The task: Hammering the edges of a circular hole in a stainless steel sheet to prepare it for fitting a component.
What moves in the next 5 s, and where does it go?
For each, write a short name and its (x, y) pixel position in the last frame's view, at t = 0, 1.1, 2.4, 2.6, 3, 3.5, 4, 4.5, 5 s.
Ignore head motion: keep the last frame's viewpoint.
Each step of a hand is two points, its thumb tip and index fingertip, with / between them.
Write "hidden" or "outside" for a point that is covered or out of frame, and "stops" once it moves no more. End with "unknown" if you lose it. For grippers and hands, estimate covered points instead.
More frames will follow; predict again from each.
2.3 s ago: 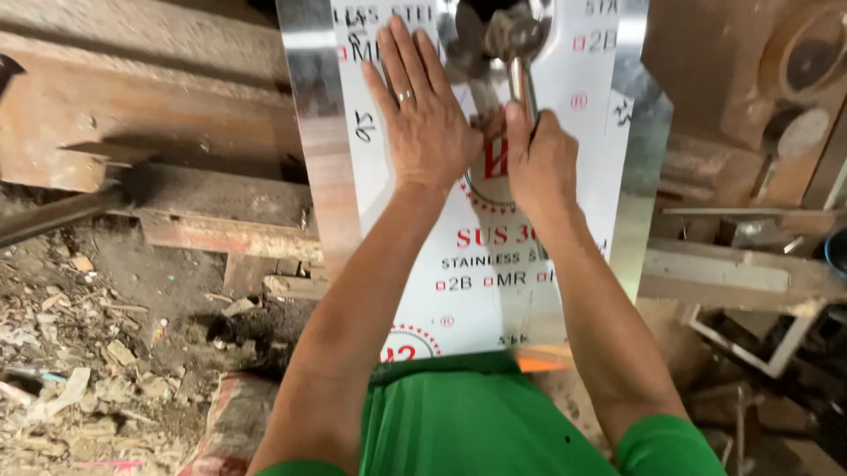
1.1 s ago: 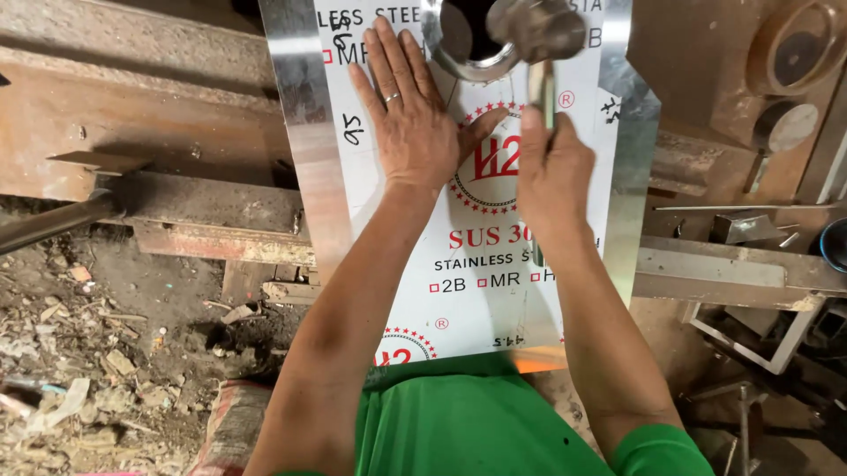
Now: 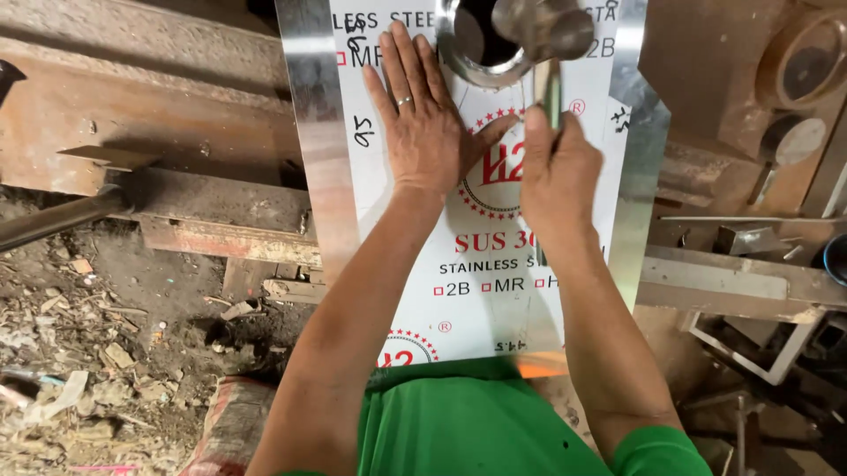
stainless steel sheet with round hole: (479, 178) (478, 183) (473, 187) (480, 187) (502, 179) (537, 157) (550, 138) (539, 122) (535, 106)
ball-peen hammer with metal handle: (548, 87) (501, 92) (662, 209) (669, 198) (723, 103) (665, 122) (588, 274) (595, 253) (581, 229)
left hand: (511, 108)/(411, 27) (455, 103)/(407, 36) (337, 78)/(276, 96) (332, 82)/(311, 119) (325, 129)/(332, 173) (401, 167)/(370, 180) (541, 110)/(504, 47) (537, 110)/(489, 54) (511, 104)/(416, 25)
right hand: (531, 113)/(533, 140) (491, 113)/(508, 148) (623, 224)/(632, 253) (633, 206)/(638, 227) (681, 121)/(691, 139) (629, 155)/(656, 143) (561, 291)/(575, 270) (567, 268)/(571, 262) (561, 250)/(580, 260)

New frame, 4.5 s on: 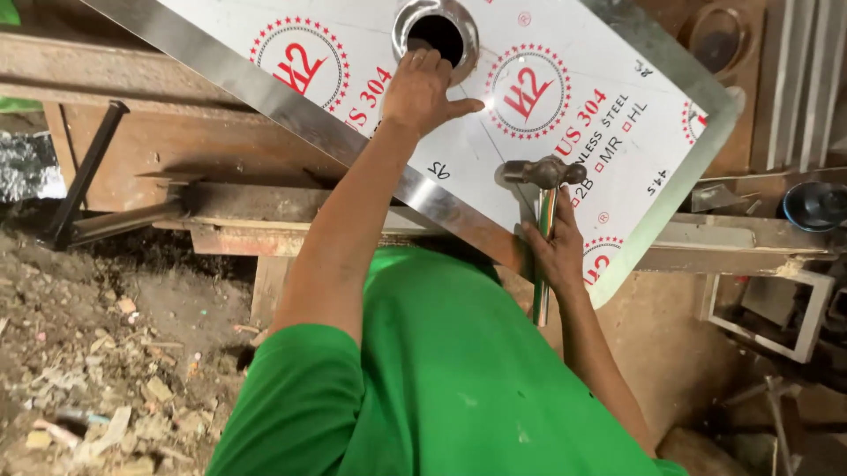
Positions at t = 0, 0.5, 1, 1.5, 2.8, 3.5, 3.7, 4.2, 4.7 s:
stainless steel sheet with round hole: (483, 119) (476, 107) (476, 106) (477, 105) (478, 106) (482, 92) (467, 110) (459, 125) (456, 124)
ball-peen hammer with metal handle: (547, 212) (533, 195) (530, 202) (527, 201) (529, 188) (529, 176) (506, 125) (478, 101) (478, 100)
left hand: (479, 110)/(439, 78) (457, 106)/(383, 65) (469, 124)/(423, 72) (471, 126)/(426, 81) (486, 89)/(444, 83) (477, 101)/(402, 40) (459, 91)/(372, 44) (459, 104)/(367, 56) (457, 104)/(366, 57)
right hand: (527, 227)/(531, 224) (520, 214)/(538, 221) (517, 216)/(533, 224) (516, 215)/(538, 225) (517, 203)/(535, 213) (518, 196)/(542, 209) (494, 144)/(517, 161) (472, 117)/(494, 124) (474, 116)/(497, 125)

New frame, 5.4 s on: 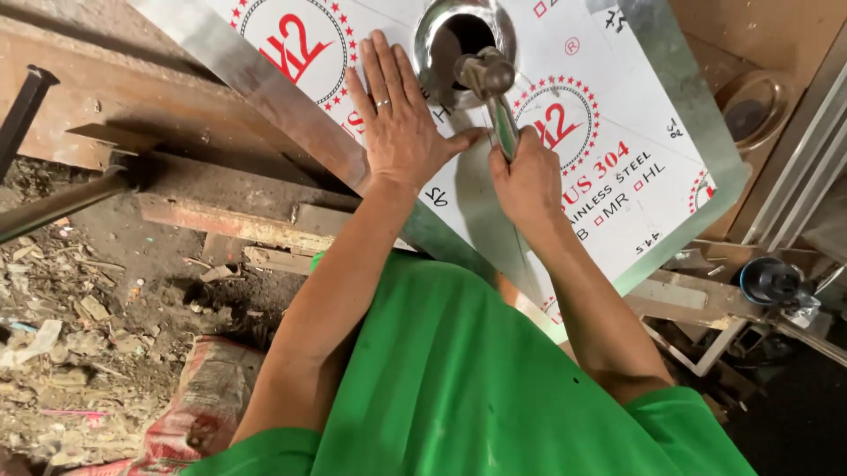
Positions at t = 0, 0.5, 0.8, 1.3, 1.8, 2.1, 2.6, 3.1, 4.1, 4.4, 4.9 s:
stainless steel sheet with round hole: (474, 152) (476, 146) (470, 148) (470, 151) (472, 145) (465, 152) (470, 123) (464, 116) (467, 116) (472, 120) (486, 120)
ball-peen hammer with metal handle: (503, 124) (509, 118) (493, 120) (496, 121) (524, 120) (495, 115) (494, 116) (491, 101) (487, 110) (524, 115) (500, 231)
left hand: (483, 129)/(391, 42) (480, 129)/(389, 42) (482, 131)/(389, 43) (478, 129)/(389, 40) (482, 127)/(390, 41) (474, 124)/(386, 40) (473, 130)/(387, 43) (473, 128)/(388, 48) (470, 129)/(389, 46) (479, 130)/(389, 47) (468, 141)/(444, 50)
right hand: (495, 143)/(515, 146) (496, 141)/(516, 142) (492, 147)/(510, 147) (490, 145)/(506, 143) (500, 140)/(516, 142) (486, 134)/(508, 143) (490, 132)/(498, 151) (485, 119)/(497, 144) (486, 124)/(498, 147) (509, 124)/(509, 135) (463, 261)/(506, 249)

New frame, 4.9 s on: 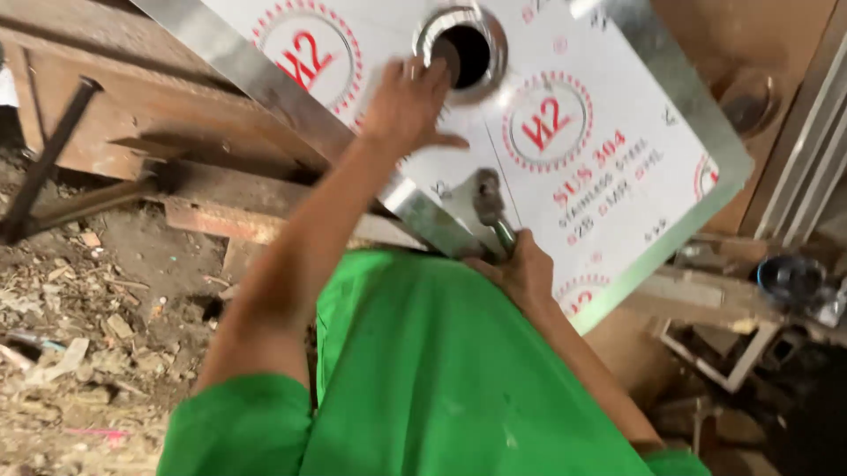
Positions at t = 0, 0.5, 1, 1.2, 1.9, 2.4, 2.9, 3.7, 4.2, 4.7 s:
stainless steel sheet with round hole: (483, 126) (494, 127) (457, 112) (440, 112) (371, 101) (390, 74) (421, 106) (418, 116) stops
ball-peen hammer with metal handle: (503, 233) (500, 248) (575, 232) (578, 228) (529, 191) (535, 194) (528, 185) (475, 130) (478, 125) (483, 131)
left hand: (467, 146)/(441, 64) (467, 147)/(442, 83) (461, 153)/(443, 78) (448, 136)/(392, 41) (467, 81)/(444, 86) (477, 81)/(457, 80) (455, 139)/(383, 65) stops
right hand: (468, 263)/(510, 250) (486, 279)/(516, 226) (561, 249)/(586, 209) (562, 238)/(585, 225) (509, 202)/(520, 217) (515, 202)/(528, 222) (509, 194)/(524, 216) (459, 141)/(481, 161) (467, 136)/(482, 164) (472, 142)/(486, 169)

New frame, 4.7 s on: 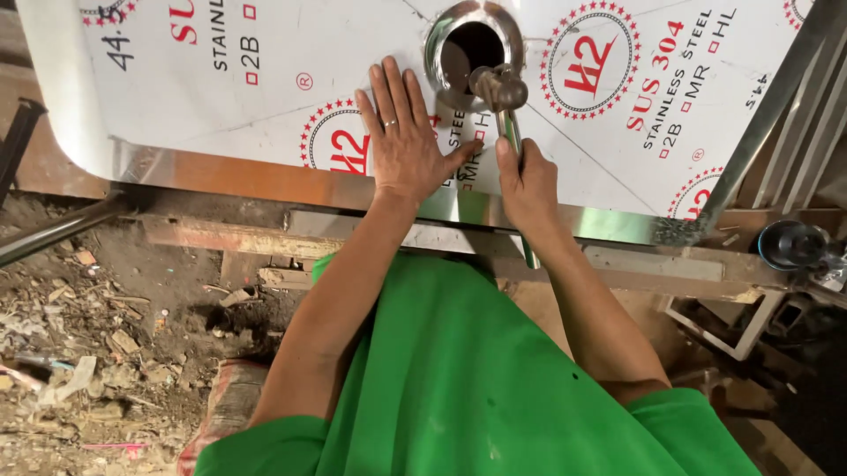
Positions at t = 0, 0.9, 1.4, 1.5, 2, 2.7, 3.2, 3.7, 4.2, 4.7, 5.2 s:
stainless steel sheet with round hole: (447, 122) (443, 115) (445, 117) (448, 121) (442, 117) (446, 114) (451, 119) (443, 118) (442, 116) (440, 111) (444, 99)
ball-peen hammer with metal handle: (510, 130) (501, 122) (497, 121) (505, 113) (516, 120) (498, 113) (505, 118) (522, 125) (481, 113) (500, 119) (566, 213)
left hand: (480, 137)/(403, 64) (476, 139)/(401, 60) (481, 133)/(399, 60) (475, 139)/(401, 59) (475, 135)/(399, 60) (474, 138)/(402, 60) (475, 137)/(403, 62) (475, 138)/(403, 61) (468, 139)/(403, 62) (469, 141)/(406, 62) (446, 137)/(410, 65)
right hand: (500, 143)/(512, 168) (492, 133)/(506, 157) (490, 133)/(503, 152) (498, 126)/(513, 156) (508, 135)/(509, 153) (493, 125)/(504, 153) (494, 127)/(504, 149) (506, 137)/(504, 150) (475, 124)/(486, 148) (492, 130)/(496, 166) (539, 213)/(542, 231)

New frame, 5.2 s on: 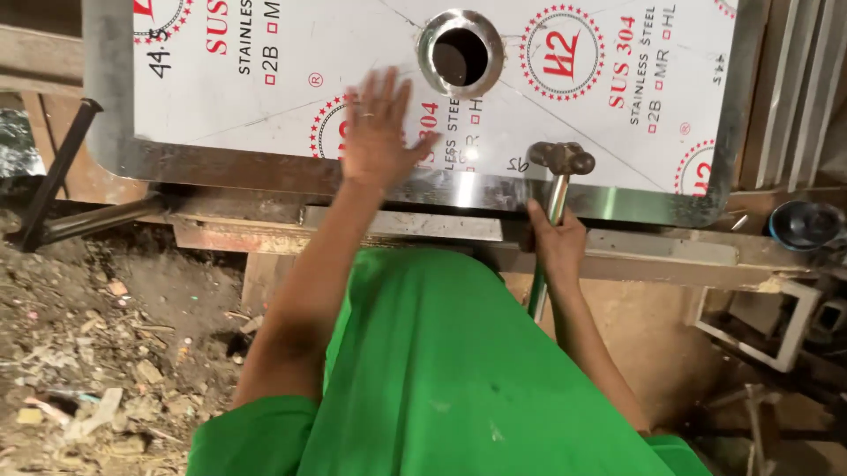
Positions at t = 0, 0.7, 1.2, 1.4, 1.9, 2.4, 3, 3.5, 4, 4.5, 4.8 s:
stainless steel sheet with round hole: (437, 106) (449, 140) (427, 140) (433, 136) (457, 126) (455, 124) (452, 118) (446, 123) stops
ball-peen hammer with metal handle: (557, 198) (625, 219) (630, 156) (640, 153) (635, 134) (641, 134) (632, 133) (618, 126) stops
left hand: (440, 137)/(404, 77) (292, 175)/(216, 152) (330, 247)/(266, 247) (343, 224)/(281, 223) (476, 145)/(444, 86) (472, 155)/(434, 95) (474, 159)/(436, 97) (481, 159)/(418, 95) (474, 154)/(414, 93) (477, 157)/(422, 96) (474, 152)/(443, 96)
right hand: (533, 203)/(538, 220) (597, 205)/(594, 214) (592, 158)/(603, 167) (598, 161)/(605, 170) (596, 145)/(607, 163) (602, 145)/(613, 159) (597, 146)/(605, 160) (489, 89)/(492, 74) (441, 105)/(448, 91) (460, 71)/(475, 54) (597, 158)/(633, 155)

